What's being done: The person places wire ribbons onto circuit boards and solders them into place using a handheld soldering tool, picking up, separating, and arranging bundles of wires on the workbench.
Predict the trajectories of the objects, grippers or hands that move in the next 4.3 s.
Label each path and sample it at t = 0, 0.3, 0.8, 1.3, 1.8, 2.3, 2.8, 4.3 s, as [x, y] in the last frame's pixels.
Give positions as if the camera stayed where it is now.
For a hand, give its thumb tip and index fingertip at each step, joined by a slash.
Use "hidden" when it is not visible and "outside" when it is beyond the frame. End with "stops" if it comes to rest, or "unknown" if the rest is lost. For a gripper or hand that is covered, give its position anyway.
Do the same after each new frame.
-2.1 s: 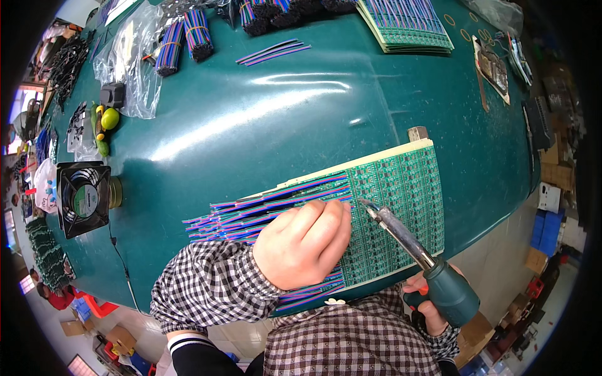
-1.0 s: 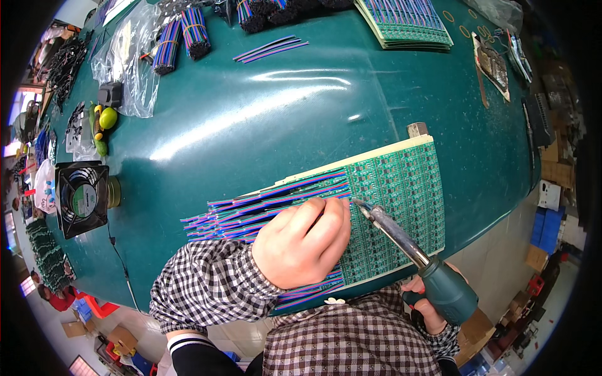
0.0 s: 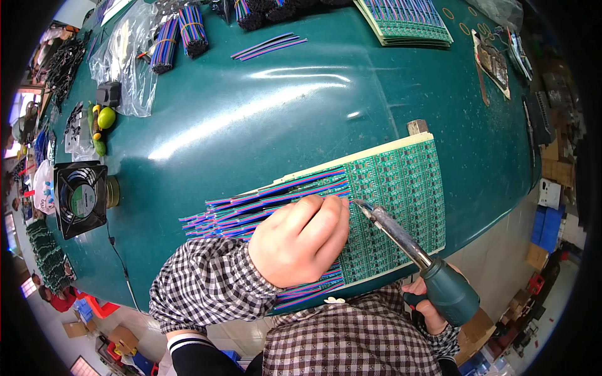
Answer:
teal soldering gun: [439, 279] [440, 279] [442, 280] [440, 281] [438, 281] [444, 277] [488, 232] [486, 229]
multicolored wire ribbon: [274, 49] [274, 49] [274, 49] [274, 49] [274, 49] [274, 49] [274, 49] [352, 230]

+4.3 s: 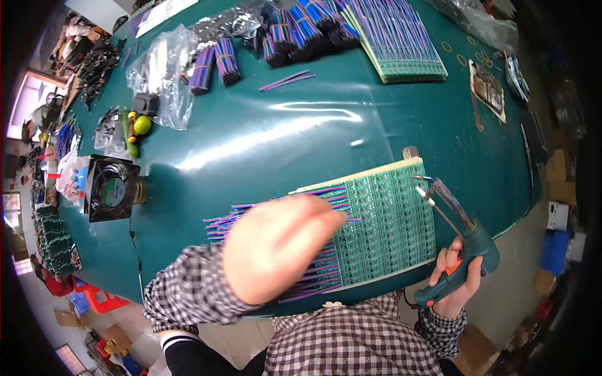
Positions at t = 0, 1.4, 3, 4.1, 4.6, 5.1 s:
teal soldering gun: [475, 242] [429, 286] [432, 290] stops
left hand: [312, 233]/[338, 213] [331, 247]/[345, 219] [331, 245]/[349, 219] [329, 244]/[348, 221] [329, 243]/[348, 220] [333, 240]/[344, 222]
right hand: [482, 256]/[455, 240] [402, 309]/[408, 290] [402, 315]/[405, 300] stops

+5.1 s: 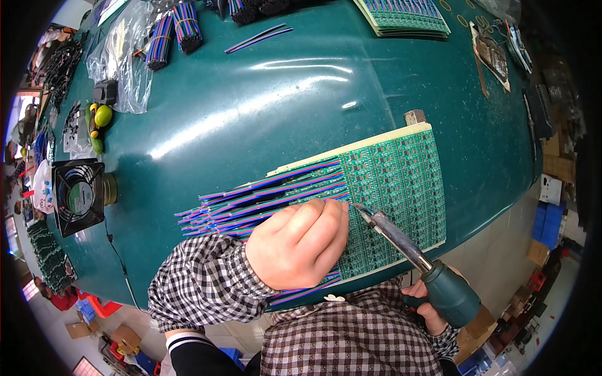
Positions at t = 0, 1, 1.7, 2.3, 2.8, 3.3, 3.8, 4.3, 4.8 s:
teal soldering gun: [440, 280] [492, 227] [494, 210] [490, 233] [487, 239] [479, 251] [461, 271] [441, 281] [444, 281]
multicolored wire ribbon: [344, 203] hidden [301, 216] stops
multicolored wire ribbon: [262, 39] [262, 39] [262, 79] [280, 76] [279, 85] [347, 212] stops
left hand: [326, 229]/[338, 208] [298, 197]/[328, 165] [266, 107]/[260, 97] [281, 89]/[268, 83] [268, 93]/[270, 83] [330, 227]/[344, 213] [325, 246]/[339, 215] stops
right hand: [409, 308]/[411, 288] [498, 246]/[475, 225] [497, 223]/[476, 209] [494, 243]/[471, 228] [491, 255]/[465, 232] [478, 277]/[452, 247] [451, 301]/[434, 270] [409, 313]/[418, 285] [411, 312]/[416, 286]

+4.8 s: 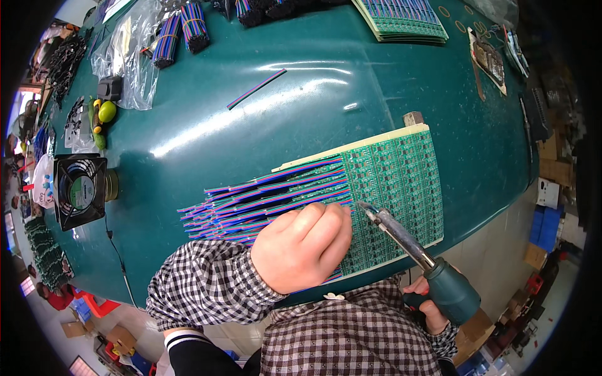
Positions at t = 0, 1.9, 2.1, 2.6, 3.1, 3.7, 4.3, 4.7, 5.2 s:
teal soldering gun: [442, 277] [441, 281] [440, 281] [440, 281] [442, 282] [439, 282] [440, 282] [440, 284] [467, 268]
right hand: [410, 308]/[415, 284] [411, 309]/[413, 286] [409, 312]/[411, 289] [405, 312]/[410, 291] [412, 311]/[418, 286] [408, 311]/[410, 293] [411, 312]/[410, 293] [409, 313]/[412, 294] [457, 294]/[445, 261]

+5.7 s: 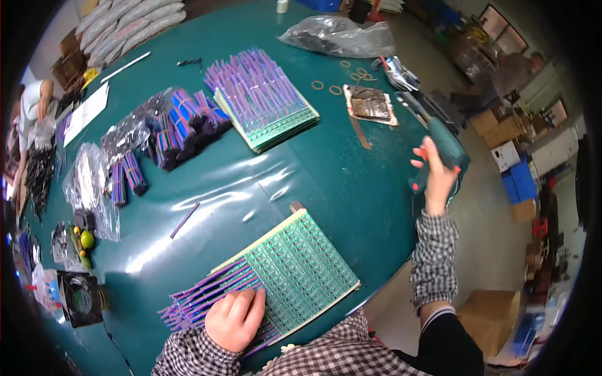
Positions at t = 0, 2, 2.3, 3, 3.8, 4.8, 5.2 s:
teal soldering gun: [442, 141] [376, 311] [383, 308] [378, 268] [373, 258] [396, 249] [398, 254]
multicolored wire ribbon: [256, 289] [267, 278] [266, 278] hidden hidden [245, 284] [245, 284]
multicolored wire ribbon: [184, 220] [184, 220] [184, 220] [184, 220] [184, 220] [207, 213] [195, 214]
left hand: [254, 306]/[259, 285] [266, 304]/[267, 285] [266, 304]/[267, 286] [267, 299]/[266, 281] [244, 263]/[251, 247] [204, 215]/[200, 210] [193, 216]/[192, 213]
right hand: [426, 138]/[427, 132] [355, 343]/[358, 323] [364, 342]/[368, 320] [393, 291]/[354, 280] [385, 269]/[357, 264] [407, 260]/[378, 259] [410, 267]/[381, 264]

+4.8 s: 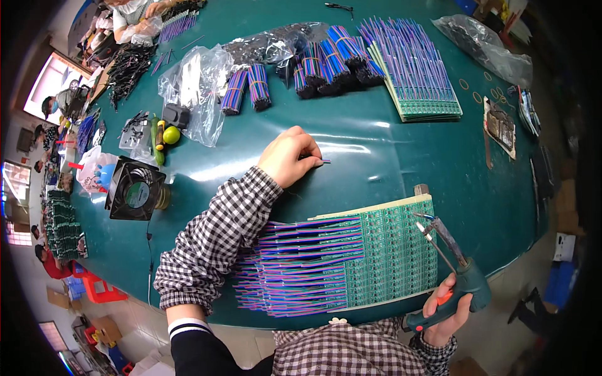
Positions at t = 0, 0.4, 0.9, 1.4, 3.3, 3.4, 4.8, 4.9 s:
teal soldering gun: [468, 278] [468, 284] [468, 298] [454, 310] [430, 326] stops
multicolored wire ribbon: [320, 162] [312, 158] [353, 259] [359, 258] stops
left hand: [316, 162]/[312, 156] [309, 160]/[308, 156] [327, 261]/[341, 253] [340, 280]/[359, 261] stops
right hand: [472, 292]/[449, 280] [471, 301]/[449, 285] [465, 316]/[447, 286] [448, 336]/[433, 307] [403, 349]/[415, 326] stops

